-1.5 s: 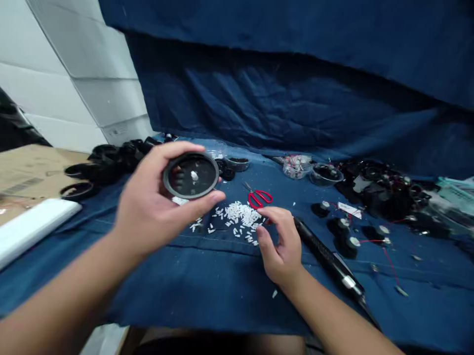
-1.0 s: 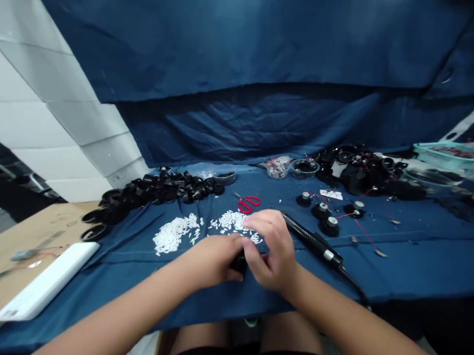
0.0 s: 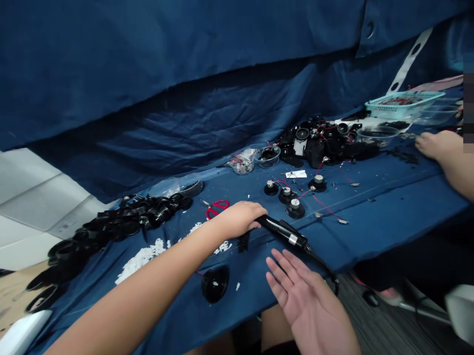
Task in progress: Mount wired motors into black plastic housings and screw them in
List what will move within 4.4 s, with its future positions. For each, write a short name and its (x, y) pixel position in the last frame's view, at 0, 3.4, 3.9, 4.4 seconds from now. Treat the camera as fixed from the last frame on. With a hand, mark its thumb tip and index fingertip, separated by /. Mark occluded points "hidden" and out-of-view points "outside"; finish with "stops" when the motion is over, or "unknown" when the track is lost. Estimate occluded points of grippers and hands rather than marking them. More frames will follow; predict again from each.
black round plastic housing with motor: (215, 283) (214, 282) (223, 281) (224, 281)
black electric screwdriver: (281, 230) hidden (282, 271) hidden
left hand: (264, 227)/(267, 219) (218, 323)/(230, 265) (229, 307)/(240, 261) (230, 308)/(241, 262)

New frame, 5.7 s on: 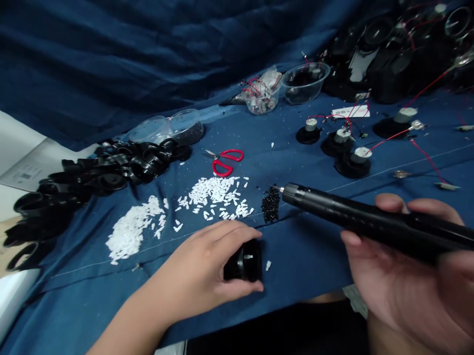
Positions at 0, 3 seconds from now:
black round plastic housing with motor: (244, 261) (239, 251)
left hand: (262, 289)/(263, 240) (238, 235)/(253, 227)

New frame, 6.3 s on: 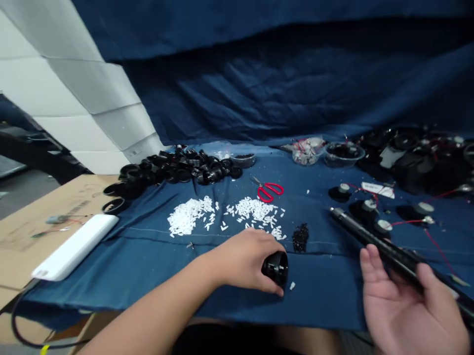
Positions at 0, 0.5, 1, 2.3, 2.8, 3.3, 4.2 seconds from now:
black round plastic housing with motor: (275, 267) (289, 289) outside hidden hidden hidden hidden
black electric screwdriver: (393, 254) (340, 251) stops
small silver motor with red wires: (53, 219) (53, 219) (53, 219) (53, 219) (48, 224) (167, 183) (220, 213)
left hand: (284, 299)/(286, 263) (295, 312)/(307, 277) (287, 299)/(295, 282) outside (43, 218)/(39, 210) (155, 195)/(145, 168) (218, 221)/(209, 200)
right hand: (421, 267)/(408, 262) (332, 271)/(310, 270) unknown

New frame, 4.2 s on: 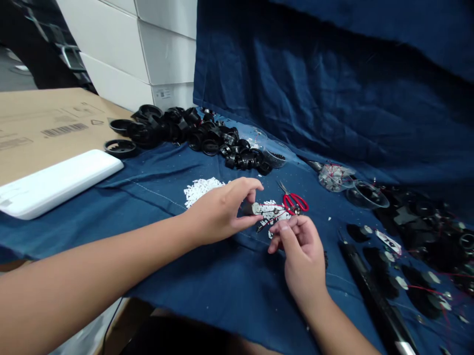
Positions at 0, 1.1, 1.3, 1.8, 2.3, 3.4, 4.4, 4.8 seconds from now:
small silver motor with red wires: (256, 208) (302, 221) (314, 220) (307, 222) (307, 222) (274, 238) (262, 240) (262, 243)
left hand: (258, 218)/(264, 192) (231, 192)/(220, 195) (217, 195)/(210, 195) (215, 196)/(213, 197) (223, 189)/(223, 190) (253, 247)/(256, 251) (250, 246)/(251, 237) (247, 246)/(252, 237)
right hand: (280, 222)/(279, 229) (311, 219)/(304, 220) (327, 216)/(315, 221) (320, 217)/(310, 224) (320, 217)/(310, 225) (276, 230)/(276, 232) (260, 239)/(264, 238) (258, 242)/(261, 240)

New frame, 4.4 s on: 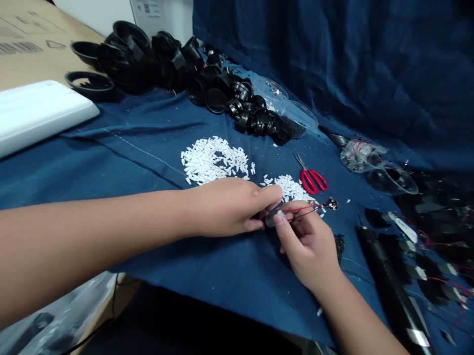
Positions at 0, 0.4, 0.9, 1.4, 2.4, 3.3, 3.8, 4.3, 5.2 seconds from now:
small silver motor with red wires: (275, 218) (274, 222) (276, 223) (277, 221) (286, 239) (283, 262) hidden hidden (322, 207)
left hand: (260, 224)/(264, 215) (257, 224)/(265, 215) (259, 225)/(266, 215) (256, 222)/(261, 217) (280, 246)/(287, 248) (291, 285)/(283, 268) (260, 274)/(257, 275) (276, 290)/(266, 278) (241, 134)/(245, 109)
right hand: (275, 218)/(277, 217) (273, 222)/(274, 218) (265, 226)/(272, 224) (265, 224)/(272, 226) (273, 253)/(279, 243) (259, 260)/(263, 255) unknown

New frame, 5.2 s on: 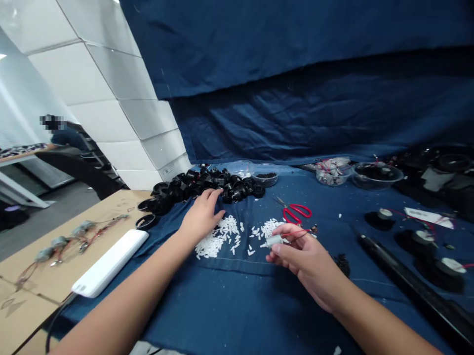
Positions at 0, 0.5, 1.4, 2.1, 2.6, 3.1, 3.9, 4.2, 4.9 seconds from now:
small silver motor with red wires: (274, 242) (279, 232) (270, 239) (265, 246) (270, 247) (262, 259) hidden hidden hidden
black round plastic housing: hidden (222, 199) (259, 238) (257, 243) (253, 244) (249, 258) (265, 266) (266, 264) (274, 278)
small white plastic shaft piece: hidden hidden hidden hidden hidden hidden (262, 262) (264, 261) (270, 274)
left hand: (227, 208)/(225, 192) (234, 203)/(227, 203) (258, 219)/(269, 221) (260, 221)/(271, 236) (244, 214)/(269, 230) (241, 226)/(267, 242) (285, 288)/(260, 248) (287, 282)/(267, 246) (297, 303)/(282, 256)
right hand: (272, 242)/(274, 233) (278, 232)/(280, 226) (274, 248)/(270, 235) (273, 255)/(265, 247) (269, 256)/(271, 244) (260, 270)/(260, 257) (279, 254)/(283, 260) (275, 272)/(264, 251) (270, 274)/(260, 268)

